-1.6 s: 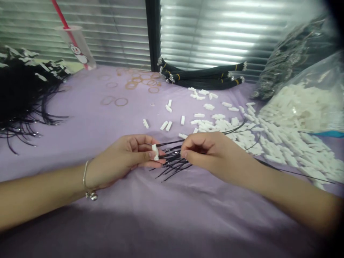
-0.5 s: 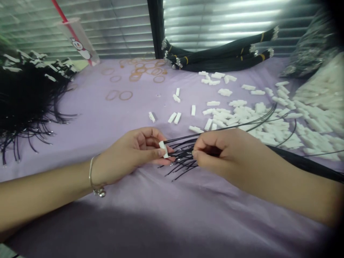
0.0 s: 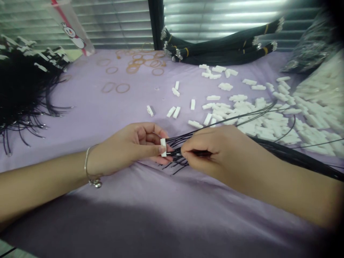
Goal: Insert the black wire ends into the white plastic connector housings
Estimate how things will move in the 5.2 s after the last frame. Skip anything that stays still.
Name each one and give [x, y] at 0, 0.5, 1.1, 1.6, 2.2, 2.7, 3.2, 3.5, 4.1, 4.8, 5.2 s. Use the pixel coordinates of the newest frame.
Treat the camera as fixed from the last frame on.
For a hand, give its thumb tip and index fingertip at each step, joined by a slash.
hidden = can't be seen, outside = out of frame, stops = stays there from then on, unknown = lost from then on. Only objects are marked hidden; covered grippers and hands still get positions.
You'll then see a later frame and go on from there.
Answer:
white plastic connector housing: [163, 148] [163, 148] [163, 149] [162, 147] [164, 147] [165, 147] [163, 138] [157, 128] [159, 135] [166, 144] [169, 147]
thin black wire: hidden hidden hidden [180, 152] [179, 151] [176, 151] [172, 143] [174, 131] hidden hidden hidden
thin black wire: hidden hidden hidden hidden hidden hidden hidden [177, 148] [178, 147] [174, 140] [175, 142]
left hand: [171, 150]/[170, 144] [171, 150]/[169, 145] [170, 151]/[169, 145] [170, 149]/[167, 143] [170, 149]/[167, 142] [169, 149]/[169, 143] [166, 141]/[166, 132] [159, 130]/[161, 120] [165, 138]/[165, 128] [172, 146]/[174, 141] [174, 151]/[177, 147]
right hand: [191, 154]/[203, 166] [183, 154]/[188, 167] [179, 155]/[180, 166] [192, 153]/[190, 160] [190, 151]/[193, 163] [184, 152]/[186, 161] [179, 152]/[179, 150] [187, 148]/[184, 150] [189, 143]/[187, 149] [182, 141]/[184, 153] [183, 144]/[184, 151]

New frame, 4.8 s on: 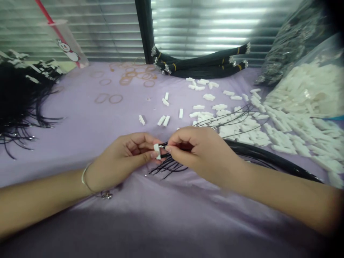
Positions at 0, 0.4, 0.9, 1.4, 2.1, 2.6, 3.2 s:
white plastic connector housing: [157, 151] [159, 154] [158, 155] [158, 155] [159, 154] [153, 143] [157, 151]
thin black wire: [164, 147] [165, 149] [164, 150] [164, 151] [165, 147] [164, 134] hidden
left hand: [162, 153]/[164, 148] [164, 158]/[167, 153] [162, 157]/[168, 152] [162, 158]/[169, 153] [162, 155]/[168, 156] [157, 140]/[159, 144] [164, 150]/[168, 150]
right hand: [171, 148]/[173, 158] [172, 150]/[173, 157] [170, 150]/[174, 159] [170, 150]/[172, 158] [171, 147]/[172, 153] [172, 165]/[170, 162] [173, 144]/[173, 151]

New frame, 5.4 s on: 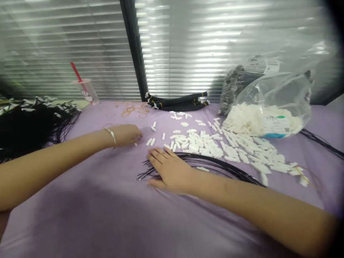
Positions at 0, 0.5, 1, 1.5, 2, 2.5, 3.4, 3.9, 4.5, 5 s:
white plastic connector housing: [135, 143] [138, 147] [139, 155] [140, 157] [140, 158] [140, 159] [143, 163] [144, 164] stops
left hand: [144, 133]/[145, 130] [139, 150]/[144, 149] [142, 151]/[149, 150] [146, 161]/[149, 156] [147, 160]/[149, 153] [146, 156]/[151, 155] [146, 168]/[147, 167] [148, 168]/[146, 166] [149, 167]/[149, 166] [149, 169]/[146, 167]
right hand: [146, 184]/[147, 155] [159, 158]/[159, 162] [161, 163]/[160, 165] [159, 161]/[158, 163] [155, 162]/[158, 167] [154, 164]/[157, 168] [156, 161]/[159, 165] [157, 161]/[161, 165] [157, 163]/[159, 168] [155, 163]/[158, 169]

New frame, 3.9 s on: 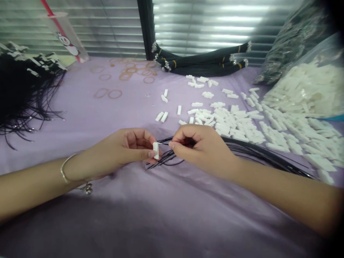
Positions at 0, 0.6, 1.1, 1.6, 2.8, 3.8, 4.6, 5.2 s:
white plastic connector housing: [156, 150] [156, 152] [156, 154] [156, 155] [156, 156] [153, 138] [156, 146] [151, 133]
thin black wire: [166, 145] [166, 147] [163, 149] [163, 149] [161, 150] [160, 130] [163, 137] [159, 124]
thin black wire: hidden hidden hidden hidden hidden [157, 160] [167, 139] [159, 126]
left hand: [160, 154]/[157, 151] [161, 153]/[160, 151] [161, 155]/[156, 152] [158, 159]/[156, 154] [161, 161]/[155, 155] [156, 138]/[154, 136] [160, 147]/[160, 145] [153, 133]/[153, 135]
right hand: [172, 145]/[178, 152] [173, 148]/[176, 155] [169, 148]/[173, 156] [171, 148]/[175, 155] [166, 150]/[168, 159] [162, 158]/[163, 163] [175, 139]/[175, 146] [172, 145]/[170, 148]

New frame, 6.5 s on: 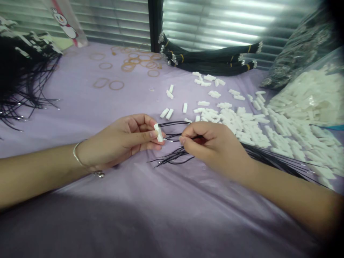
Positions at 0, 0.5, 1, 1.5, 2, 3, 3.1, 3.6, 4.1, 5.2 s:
white plastic connector housing: [159, 133] [159, 136] [160, 137] [161, 140] [162, 140] [161, 140] [161, 141] [154, 123] [159, 134] [149, 119]
thin black wire: [169, 123] [169, 127] [170, 129] [170, 131] [171, 131] [170, 132] [170, 133] [164, 113] [169, 126] [162, 110]
thin black wire: [174, 140] [172, 142] [170, 144] [167, 146] [166, 147] hidden hidden hidden hidden hidden
left hand: [161, 134]/[160, 133] [163, 139]/[160, 135] [165, 140]/[162, 136] [167, 142]/[161, 139] [166, 141]/[163, 139] [164, 143]/[164, 138] [166, 144]/[164, 138] [156, 123]/[154, 124] [164, 135]/[163, 130] [155, 130]/[163, 108]
right hand: [184, 142]/[184, 149] [181, 144]/[181, 151] [178, 144]/[180, 155] [175, 145]/[177, 157] [172, 147]/[168, 154] [177, 146]/[176, 156] [174, 146]/[174, 156] [171, 151]/[167, 150] [184, 138]/[181, 140] [170, 158]/[169, 158]

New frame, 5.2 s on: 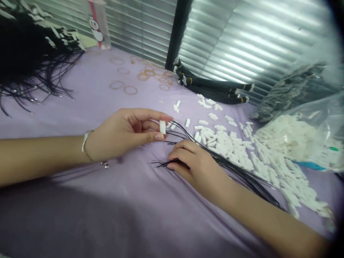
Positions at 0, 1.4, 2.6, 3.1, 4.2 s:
white plastic connector housing: [163, 128] [168, 149] [187, 184] [188, 186] [187, 188]
thin black wire: [175, 123] [186, 143] [199, 179] [200, 181] [198, 183]
left hand: [167, 137]/[176, 121] [174, 155]/[174, 150] [191, 189]/[194, 183] [194, 192]/[194, 185] [194, 195]/[191, 185]

